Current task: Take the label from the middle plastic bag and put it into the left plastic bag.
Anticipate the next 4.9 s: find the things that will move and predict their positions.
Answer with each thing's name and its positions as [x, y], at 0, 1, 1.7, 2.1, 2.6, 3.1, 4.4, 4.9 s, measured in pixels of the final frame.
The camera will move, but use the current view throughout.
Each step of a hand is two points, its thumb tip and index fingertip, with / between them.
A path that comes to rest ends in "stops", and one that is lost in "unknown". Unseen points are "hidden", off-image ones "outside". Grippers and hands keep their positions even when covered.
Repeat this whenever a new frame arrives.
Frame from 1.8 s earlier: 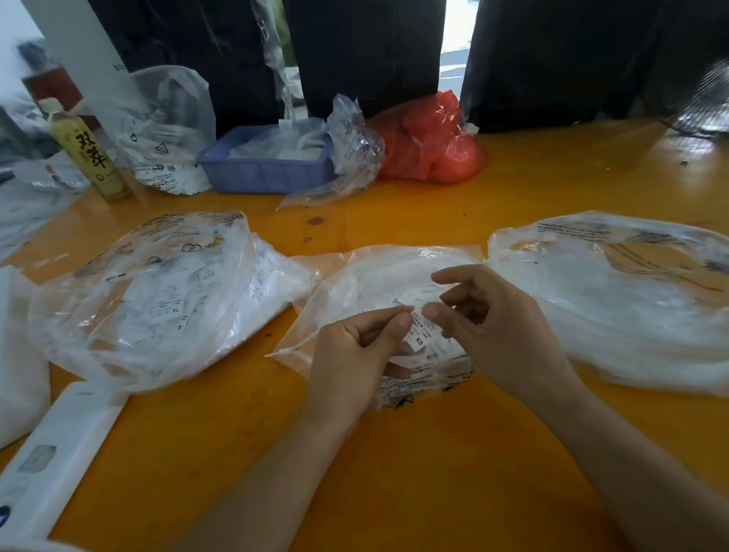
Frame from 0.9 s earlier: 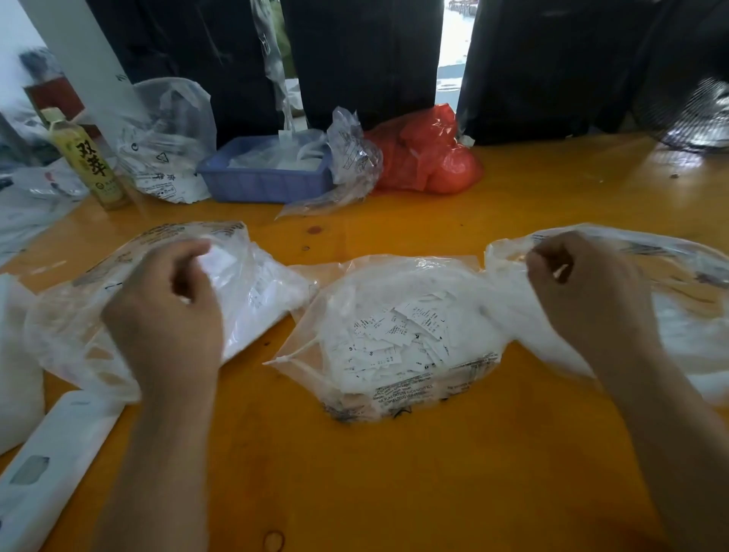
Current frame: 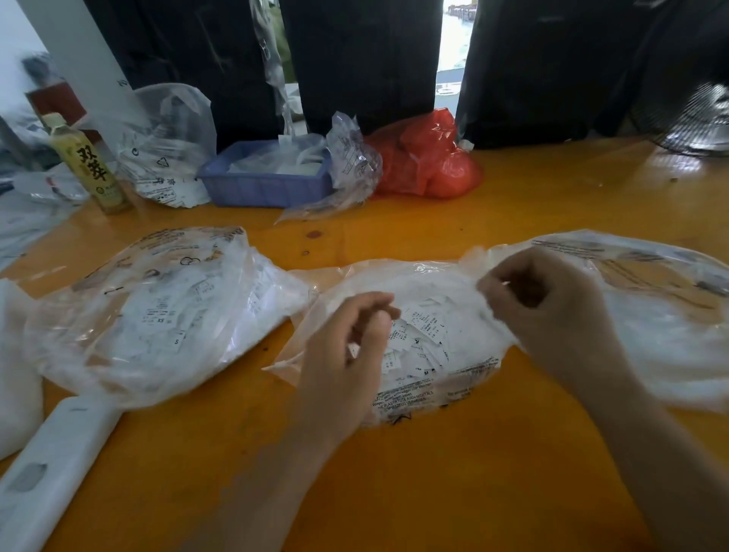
white printed label: hidden hidden hidden hidden [450, 310] [448, 294] [430, 327] [424, 330]
small clear plastic sleeve: [474, 269] [414, 323] [410, 337] [391, 331] [396, 329] [398, 324] [393, 336] [397, 340]
left hand: [388, 310]/[400, 295] [395, 320]/[404, 311] [405, 330]/[406, 324] [380, 322]/[385, 317] [381, 324]/[385, 319] [386, 326]/[394, 317] [384, 322]/[386, 314] [392, 327]/[391, 321]
right hand: [484, 282]/[493, 286] [434, 309]/[424, 296] [420, 325]/[418, 329] [417, 324]/[419, 316] [440, 309]/[451, 293] [452, 296]/[448, 293] [435, 318]/[432, 319] [428, 325]/[424, 323]

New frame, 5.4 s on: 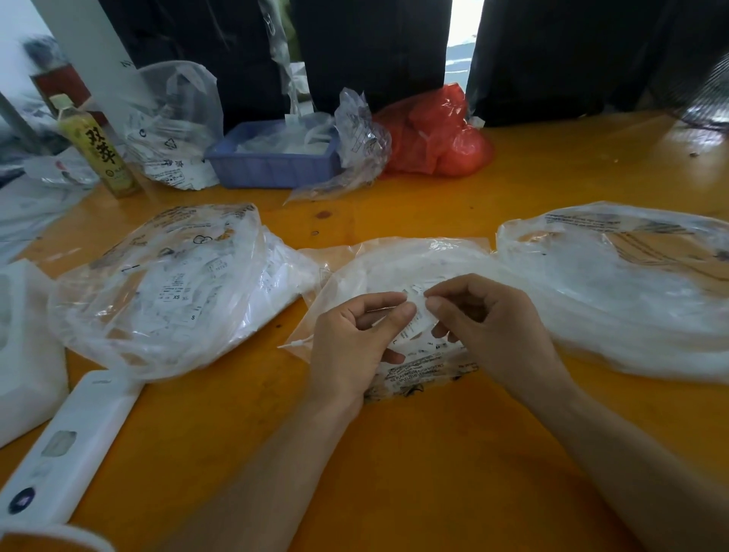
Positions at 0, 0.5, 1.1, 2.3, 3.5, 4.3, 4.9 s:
white printed label: [411, 322] [409, 305] [180, 276] hidden hidden hidden hidden
small clear plastic sleeve: [409, 322] [409, 305] [180, 276] hidden hidden hidden hidden
small clear plastic sleeve: hidden hidden hidden hidden [414, 311] [394, 299] [388, 291]
left hand: [410, 304]/[405, 297] [402, 295]/[395, 279] [160, 279]/[165, 263] [380, 301]/[409, 296] [405, 307]/[407, 302] [380, 295]/[383, 288] [381, 294]/[386, 291]
right hand: [431, 300]/[428, 294] [435, 301]/[436, 285] [597, 263]/[602, 286] [584, 246]/[579, 236] [430, 293]/[424, 301] [434, 305]/[431, 304] [447, 307]/[444, 306]

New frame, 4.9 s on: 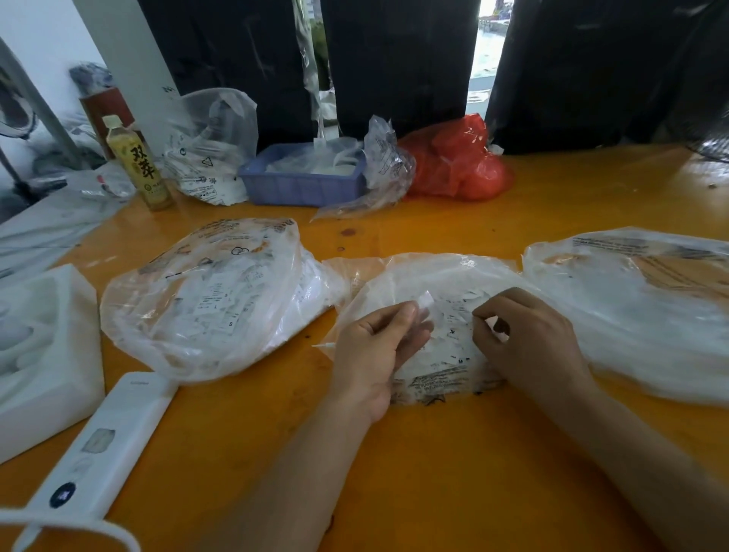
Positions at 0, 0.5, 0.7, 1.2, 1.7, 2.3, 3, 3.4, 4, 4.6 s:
white printed label: hidden [484, 298] [486, 294] [493, 298] [494, 329] [497, 329] [501, 303] [479, 305] [477, 313] [464, 320]
small clear plastic sleeve: [420, 306] [431, 314] [432, 314] [438, 318] [431, 332] [424, 322] [420, 313] [432, 315] [438, 317] [434, 326]
left hand: [414, 309]/[418, 306] [425, 310]/[424, 300] [423, 315]/[425, 301] [432, 320]/[433, 305] [453, 326]/[439, 320] [420, 297]/[429, 302] [416, 306]/[421, 306] [428, 317]/[435, 307] [433, 322]/[440, 308] [431, 313]/[429, 311]
right hand: [477, 324]/[474, 323] [497, 291]/[500, 288] [480, 301]/[486, 285] [500, 281]/[492, 294] [456, 324]/[458, 327] [461, 322]/[468, 328] [483, 299]/[484, 271] [485, 296]/[482, 283] [479, 306]/[473, 293] [480, 307]/[467, 298]

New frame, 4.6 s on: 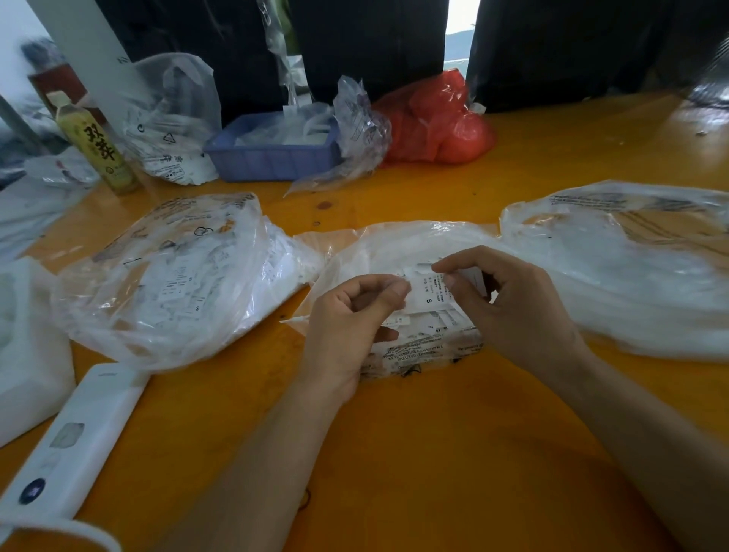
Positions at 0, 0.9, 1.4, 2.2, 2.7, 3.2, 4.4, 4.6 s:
white printed label: [435, 288] [400, 300] [412, 283] [283, 283] [186, 283] stops
small clear plastic sleeve: [406, 297] [400, 300] [412, 283] [283, 283] [186, 283] stops
small clear plastic sleeve: hidden hidden hidden hidden [453, 270] [429, 299] [376, 291] [383, 289]
left hand: [402, 283]/[401, 281] [409, 286]/[399, 277] [395, 285]/[387, 264] [183, 291]/[177, 278] [428, 276]/[415, 248] [413, 291]/[412, 283] [373, 272]/[370, 269] [380, 273]/[380, 268]
right hand: [452, 274]/[438, 265] [425, 290]/[421, 284] [442, 279]/[443, 272] [616, 255]/[611, 276] [456, 258]/[457, 281] [445, 256]/[430, 306] [616, 205]/[628, 228] [439, 272]/[436, 266]

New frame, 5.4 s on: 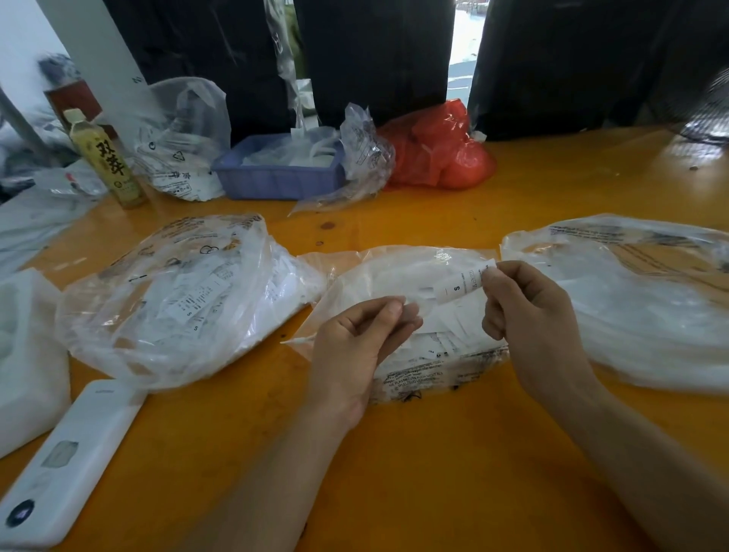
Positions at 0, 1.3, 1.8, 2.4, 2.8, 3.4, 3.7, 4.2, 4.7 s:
white printed label: [467, 281] [460, 284] [431, 320] [415, 303] [332, 300] [200, 295] stops
small clear plastic sleeve: [407, 310] [425, 317] [420, 327] [415, 303] [332, 300] [200, 295] stops
small clear plastic sleeve: hidden hidden hidden hidden hidden [518, 249] [438, 308] [423, 320] [375, 307]
left hand: [396, 306]/[404, 298] [420, 319]/[426, 300] [411, 313]/[419, 299] [394, 307]/[392, 271] [175, 295]/[184, 285] [309, 255]/[316, 246] [425, 301]/[425, 299] [415, 315]/[417, 312] [377, 302]/[371, 293]
right hand: [487, 269]/[486, 293] [475, 278]/[476, 272] [449, 298]/[438, 282] [452, 295]/[455, 287] [579, 280]/[591, 285] [518, 243]/[500, 248] [448, 291]/[428, 294] [436, 302]/[435, 317] [424, 328]/[420, 297]

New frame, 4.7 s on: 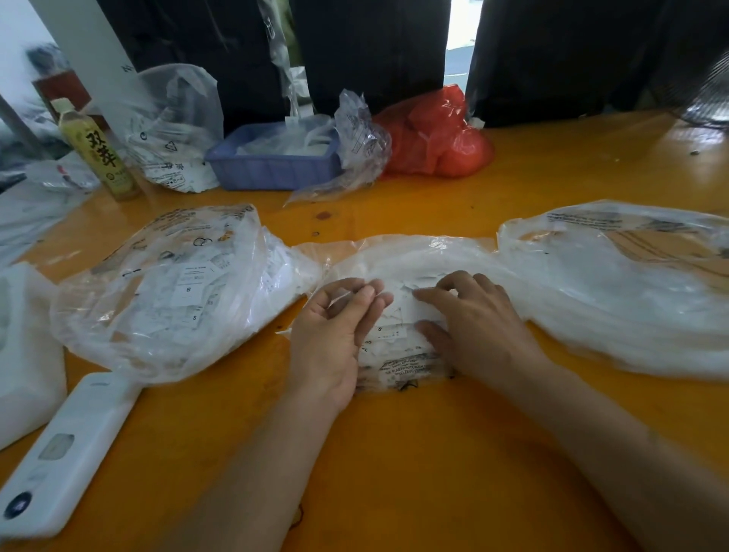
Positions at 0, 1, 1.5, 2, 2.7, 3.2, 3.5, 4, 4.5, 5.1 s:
white printed label: hidden [452, 278] [476, 297] [442, 307] [409, 302] [400, 294] [208, 255] hidden hidden hidden
small clear plastic sleeve: [370, 296] [399, 300] [406, 300] [408, 313] [409, 302] [400, 294] [208, 255] hidden hidden hidden
small clear plastic sleeve: hidden hidden hidden hidden hidden hidden hidden hidden [524, 221] [415, 317]
left hand: [372, 291]/[366, 282] [392, 294]/[398, 288] [398, 293]/[404, 289] [404, 298]/[405, 291] [399, 296]/[395, 285] [387, 293]/[381, 259] [178, 264]/[186, 242] [192, 278]/[208, 258] [372, 280]/[390, 268] [411, 306]/[410, 301]
right hand: [420, 317]/[416, 286] [455, 278]/[459, 279] [452, 281]/[440, 272] [434, 296]/[423, 273] [437, 294]/[438, 280] [438, 295]/[439, 274] [533, 234]/[529, 244] [605, 276]/[592, 295] [545, 216]/[538, 215] [422, 308]/[420, 310]

